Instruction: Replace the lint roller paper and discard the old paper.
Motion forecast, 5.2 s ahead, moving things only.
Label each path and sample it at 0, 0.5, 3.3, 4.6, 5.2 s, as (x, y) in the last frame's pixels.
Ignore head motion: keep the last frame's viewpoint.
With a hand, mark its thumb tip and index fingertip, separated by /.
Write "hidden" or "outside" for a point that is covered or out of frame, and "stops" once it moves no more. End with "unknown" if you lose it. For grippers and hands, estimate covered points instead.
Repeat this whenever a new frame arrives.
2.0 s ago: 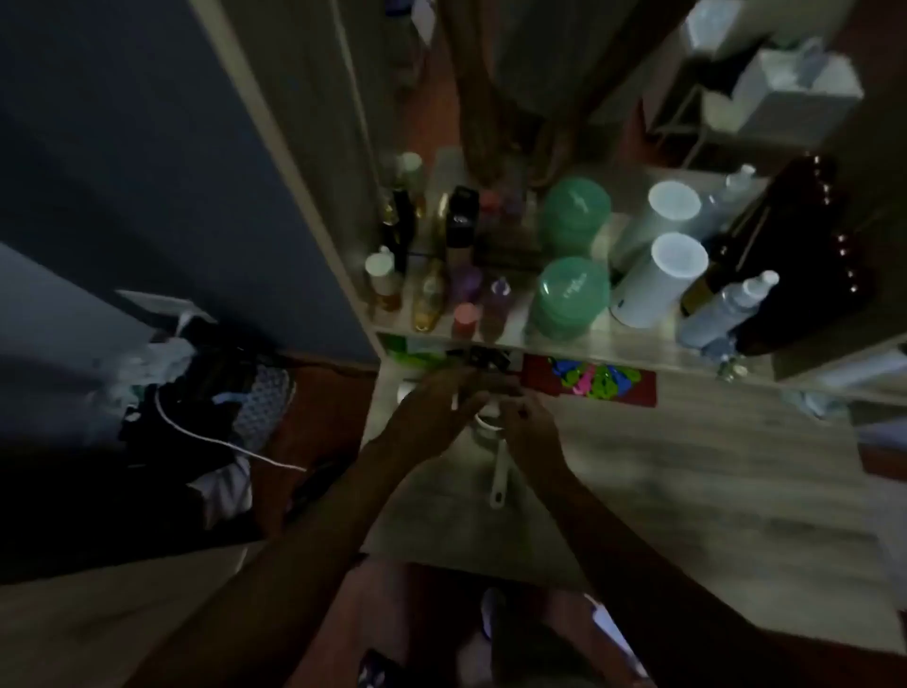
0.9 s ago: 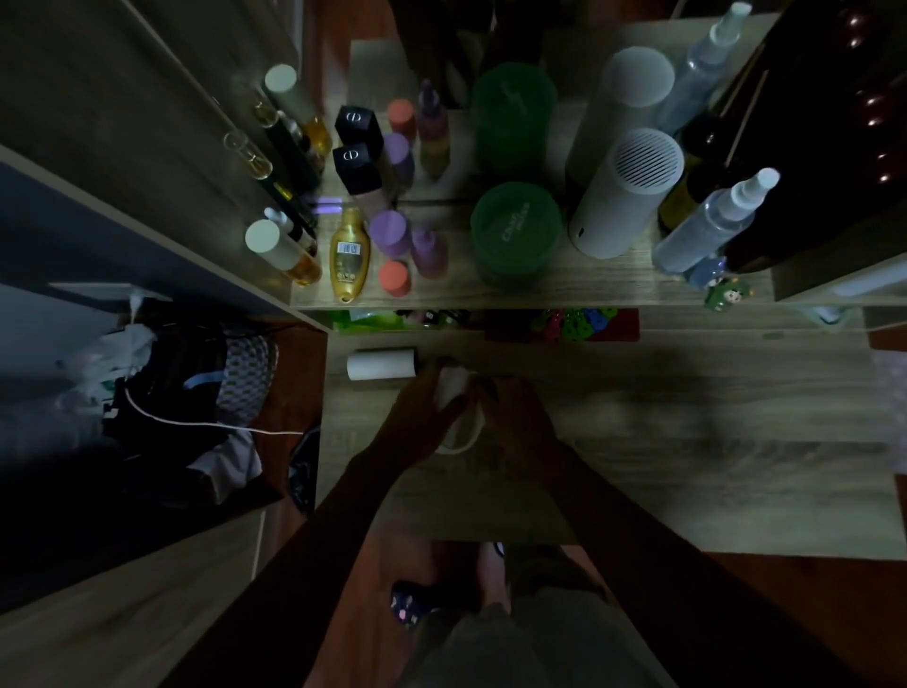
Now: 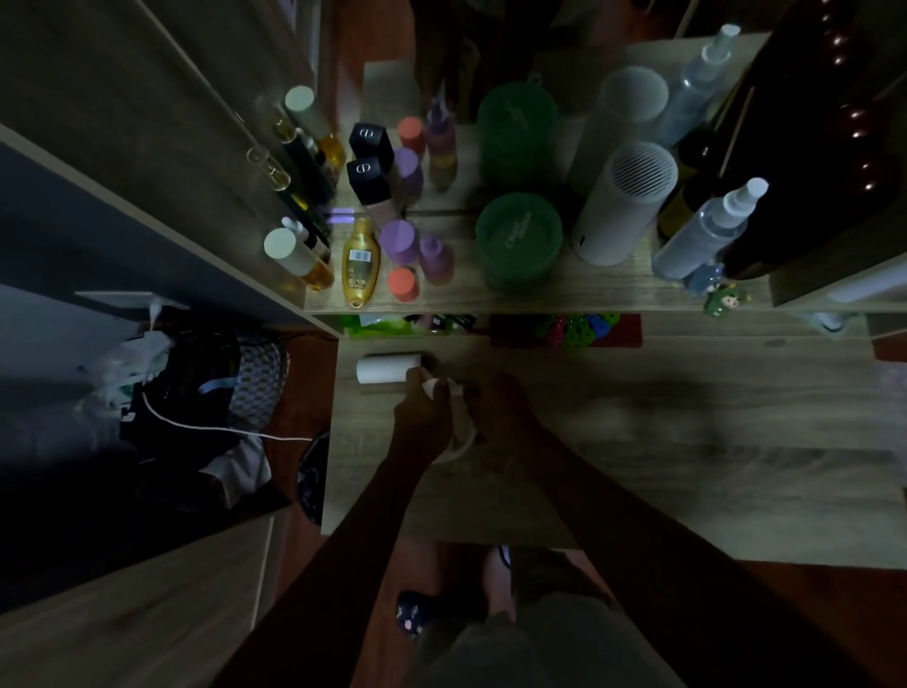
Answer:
white lint roller handle: (471, 424) (491, 422) (548, 405) stops
used lint paper roll: (451, 411) (465, 409) (376, 403) (379, 395) (393, 387)
left hand: (442, 379)/(436, 380) (456, 375)/(449, 374) (342, 392)/(349, 386) (349, 379)/(349, 370) (362, 371)/(361, 365)
right hand: (465, 393)/(471, 386) (485, 383)/(488, 390) (428, 406)/(435, 382) (411, 432)/(428, 398) (418, 423)/(441, 390)

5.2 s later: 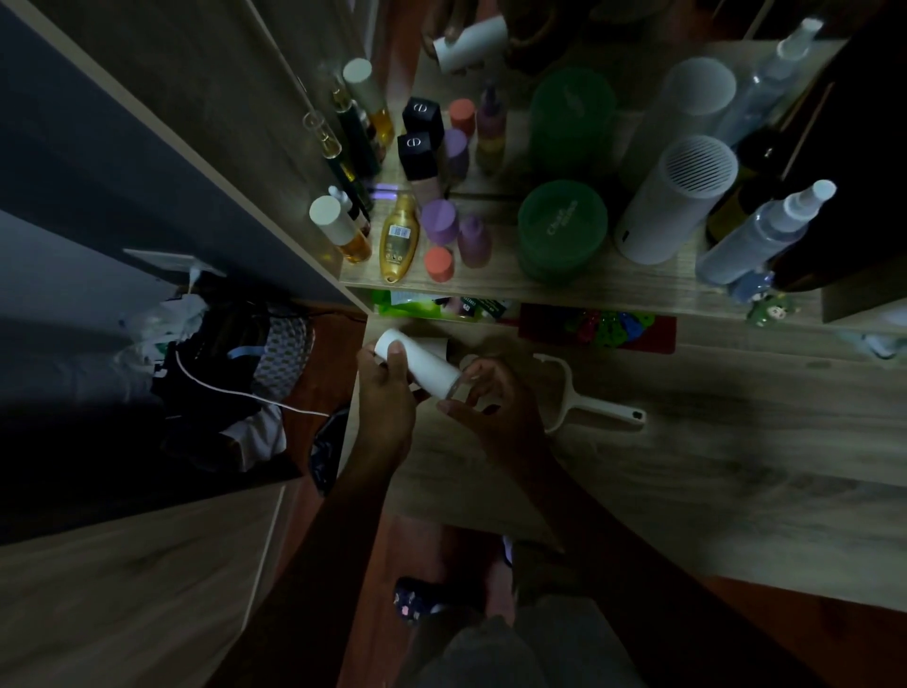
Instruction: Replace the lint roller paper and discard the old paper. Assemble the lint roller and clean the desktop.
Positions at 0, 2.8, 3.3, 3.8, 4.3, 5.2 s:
fresh white lint paper roll: (428, 348) (428, 348) (428, 348) (428, 348) (428, 348) (425, 371)
round white end cap: hidden hidden hidden (474, 365) (474, 365) (458, 351)

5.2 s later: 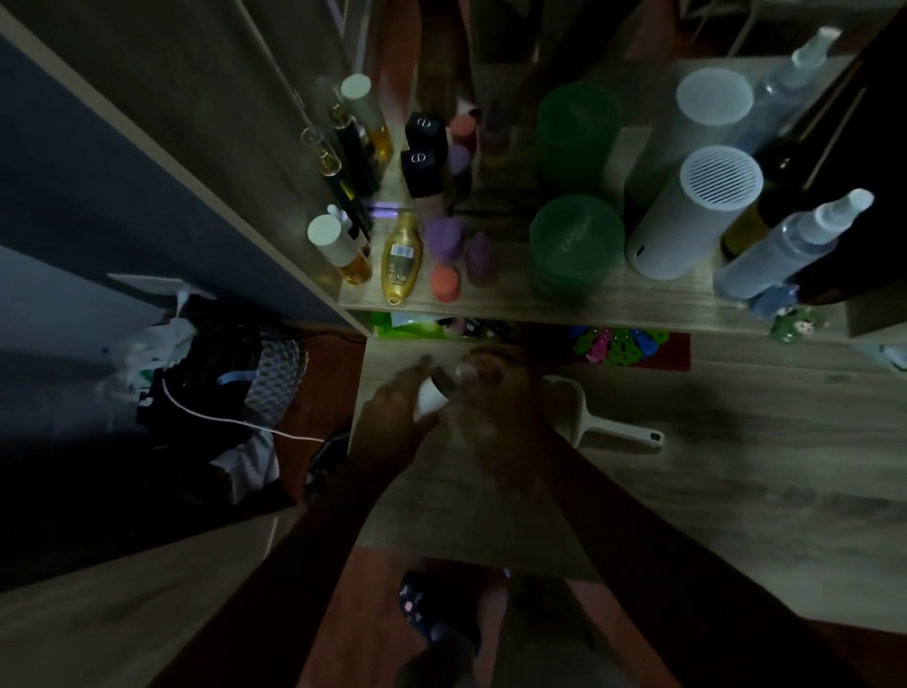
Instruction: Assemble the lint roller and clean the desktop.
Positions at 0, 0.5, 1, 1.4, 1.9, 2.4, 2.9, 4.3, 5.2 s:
fresh white lint paper roll: (431, 396) (415, 411) (435, 419) (441, 424) (432, 438) (411, 441) (282, 495) (143, 486) (57, 458)
round white end cap: (465, 373) (427, 385) (445, 395) (452, 399) (440, 417) (398, 398) (242, 478) (59, 486) hidden
round white end cap: hidden hidden hidden hidden hidden (508, 400) (391, 474) (176, 525) (136, 476)
left hand: (444, 413)/(425, 366) (439, 429)/(409, 366) (460, 437)/(435, 366) (464, 442)/(445, 373) (444, 444)/(431, 404) (415, 414)/(399, 398) (241, 474)/(258, 474) (44, 488)/(93, 475) outside
right hand: (462, 373)/(461, 359) (435, 397)/(436, 384) (455, 405)/(454, 394) (465, 408)/(464, 397) (462, 419)/(453, 417) (516, 412)/(507, 394) (399, 475)/(410, 467) (193, 509)/(186, 503) (155, 458)/(145, 441)

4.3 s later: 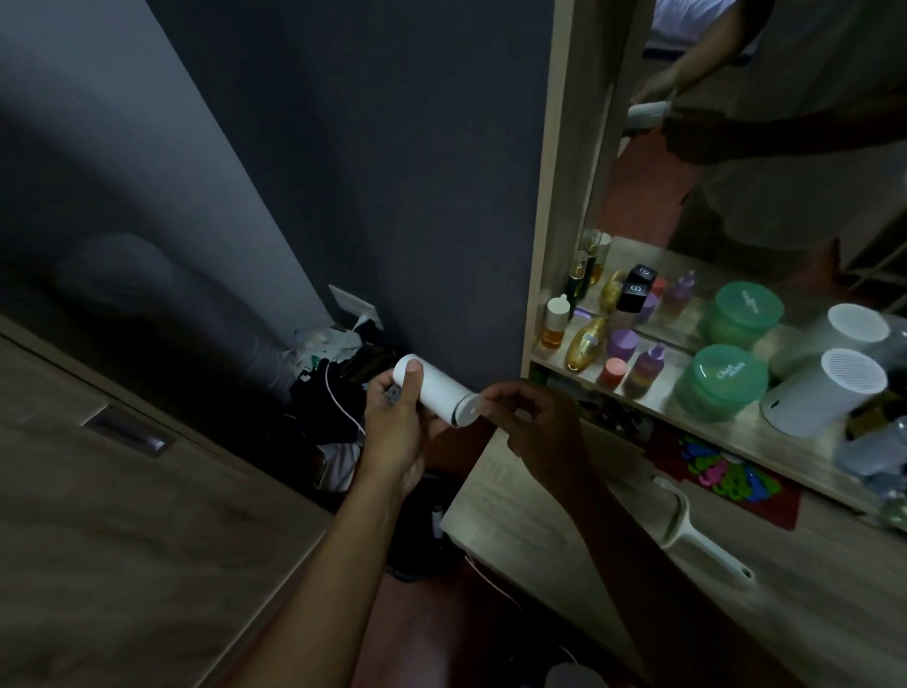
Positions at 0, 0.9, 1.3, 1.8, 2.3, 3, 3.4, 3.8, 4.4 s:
white lint roller handle: (686, 529) (686, 529) (686, 529) (688, 517) (646, 501) (625, 460) (624, 459) (633, 467) (661, 460)
fresh white lint paper roll: (437, 390) (418, 353) (467, 368) (583, 444) (578, 451) (575, 441) (578, 440) (593, 453) (619, 442)
round white end cap: (469, 410) (449, 380) hidden hidden hidden hidden hidden hidden hidden
left hand: (417, 363)/(413, 373) (405, 331)/(393, 327) (466, 353)/(450, 339) (592, 430)/(576, 404) (586, 437)/(576, 416) (582, 424)/(576, 402) (590, 422)/(580, 404) (608, 432)/(603, 413) (633, 426)/(623, 385)
right hand: (482, 406)/(483, 400) (460, 376)/(464, 364) (500, 401)/(504, 391) (682, 508)/(684, 509) (644, 488)/(639, 493) (618, 438)/(615, 448) (626, 433)/(623, 447) (634, 429)/(629, 452) (659, 417)/(654, 438)

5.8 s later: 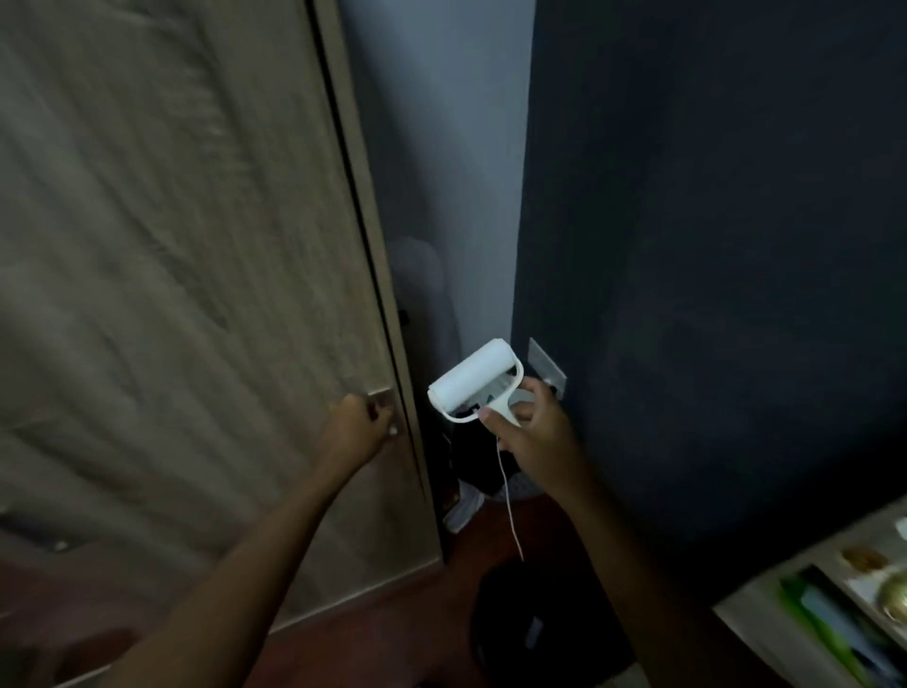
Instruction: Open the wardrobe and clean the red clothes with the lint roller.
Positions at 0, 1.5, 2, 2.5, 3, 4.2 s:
white lint roller handle: (499, 407) (237, 396) (118, 414) (58, 411) (144, 339) (97, 274)
fresh white lint paper roll: (472, 376) (200, 373) (80, 393) (14, 391) (105, 318) (45, 259)
wooden sliding wardrobe door: (198, 312) outside outside outside outside outside
red garment: hidden hidden (117, 337) (117, 337) (117, 337) (88, 381)
left hand: (384, 411)/(380, 434) (179, 469)/(169, 482) (15, 534)/(29, 535) outside (5, 392)/(13, 409) outside/(8, 369)
right hand: (480, 412)/(505, 384) (230, 412)/(234, 376) (102, 430)/(123, 404) (41, 428)/(58, 398) (136, 350)/(129, 338) (91, 282)/(91, 289)

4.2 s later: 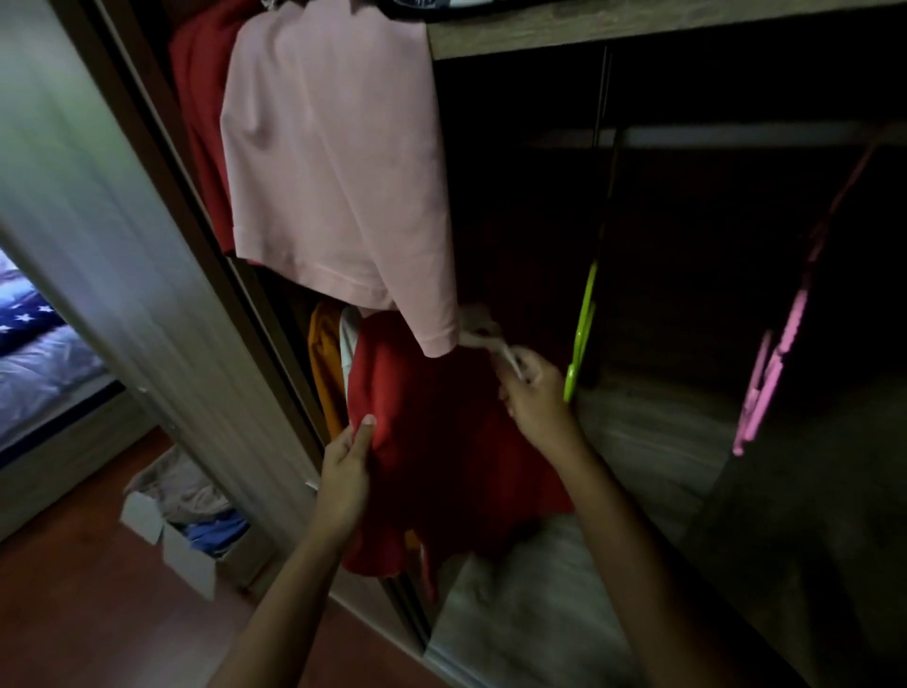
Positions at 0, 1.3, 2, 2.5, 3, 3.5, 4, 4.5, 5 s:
white lint roller handle: (505, 352) (548, 325) (496, 459) (467, 538) (531, 460) (460, 621) (520, 403) (485, 401) (483, 395)
fresh white lint paper roll: (475, 321) (526, 287) (466, 443) (438, 519) (515, 436) (427, 600) (493, 377) (439, 388) (446, 383)
red garment: (439, 440) (446, 420) (433, 433) (426, 442) (427, 438) (423, 433) (429, 434) (432, 448) (431, 447)
left hand: (372, 416)/(397, 417) (397, 442)/(390, 469) (386, 441)/(385, 465) (362, 431)/(361, 455) (365, 433)/(351, 460) (372, 426)/(347, 462) (393, 453)/(396, 467) (377, 422)/(394, 423) (370, 424)/(408, 438)
right hand: (495, 356)/(492, 367) (542, 350)/(539, 337) (503, 468)/(490, 472) (476, 542)/(462, 548) (528, 462)/(520, 469) (446, 608)/(441, 621) (520, 419)/(513, 405) (492, 415)/(485, 410) (499, 403)/(483, 413)

